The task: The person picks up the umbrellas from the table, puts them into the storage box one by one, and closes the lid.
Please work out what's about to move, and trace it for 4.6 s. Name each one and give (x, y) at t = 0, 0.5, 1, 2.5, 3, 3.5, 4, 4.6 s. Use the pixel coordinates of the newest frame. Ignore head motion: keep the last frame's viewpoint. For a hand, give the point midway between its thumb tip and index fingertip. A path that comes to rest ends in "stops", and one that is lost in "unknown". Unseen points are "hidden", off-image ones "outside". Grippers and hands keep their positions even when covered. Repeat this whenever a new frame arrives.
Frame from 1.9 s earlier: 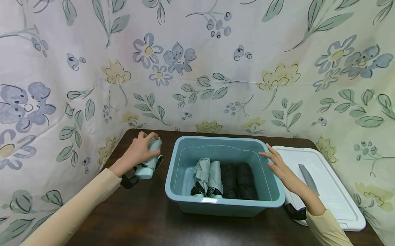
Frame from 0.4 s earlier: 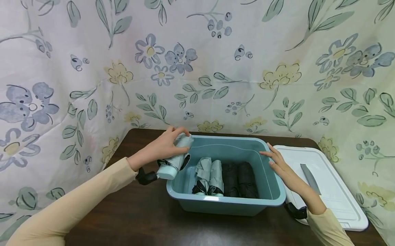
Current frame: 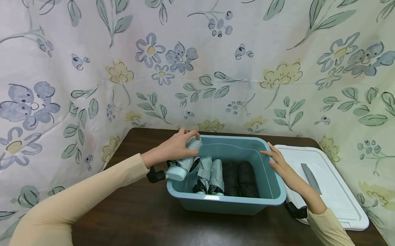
folded light blue umbrella: (185, 159) (191, 162) (193, 165) (191, 178) stops
left hand: (199, 146) (204, 150) (208, 151) (204, 163) (202, 164) (201, 164) (201, 165) (197, 176)

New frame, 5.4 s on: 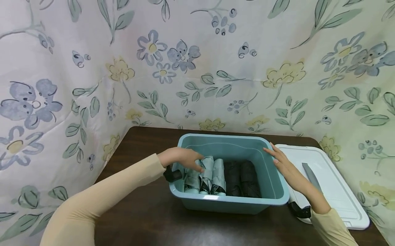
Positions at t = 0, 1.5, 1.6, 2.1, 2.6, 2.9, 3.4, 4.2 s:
left hand: (204, 165) (182, 154) stops
right hand: (269, 155) (295, 165) (298, 165) (303, 171) (308, 175) (311, 176) (312, 176) (313, 170)

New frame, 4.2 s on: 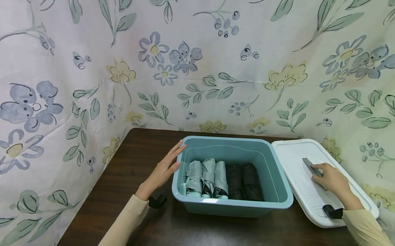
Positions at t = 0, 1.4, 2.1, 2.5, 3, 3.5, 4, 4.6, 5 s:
white box lid with gray handle: (321, 179) (322, 164) (319, 162) (315, 159) (301, 158) (291, 159) (288, 159) (282, 159) (275, 159)
right hand: (315, 173) (320, 157) (317, 155) (314, 153) (298, 154) (287, 155) (283, 155) (277, 155) (269, 156)

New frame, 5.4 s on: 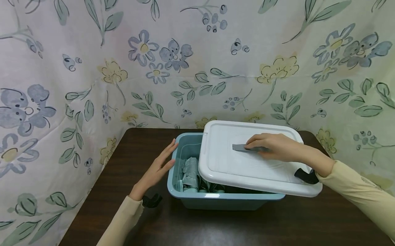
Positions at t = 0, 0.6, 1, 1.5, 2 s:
white box lid with gray handle: (257, 155) (244, 159) (236, 159) (228, 160) (226, 162)
right hand: (253, 152) (240, 156) (232, 157) (224, 158) (223, 162)

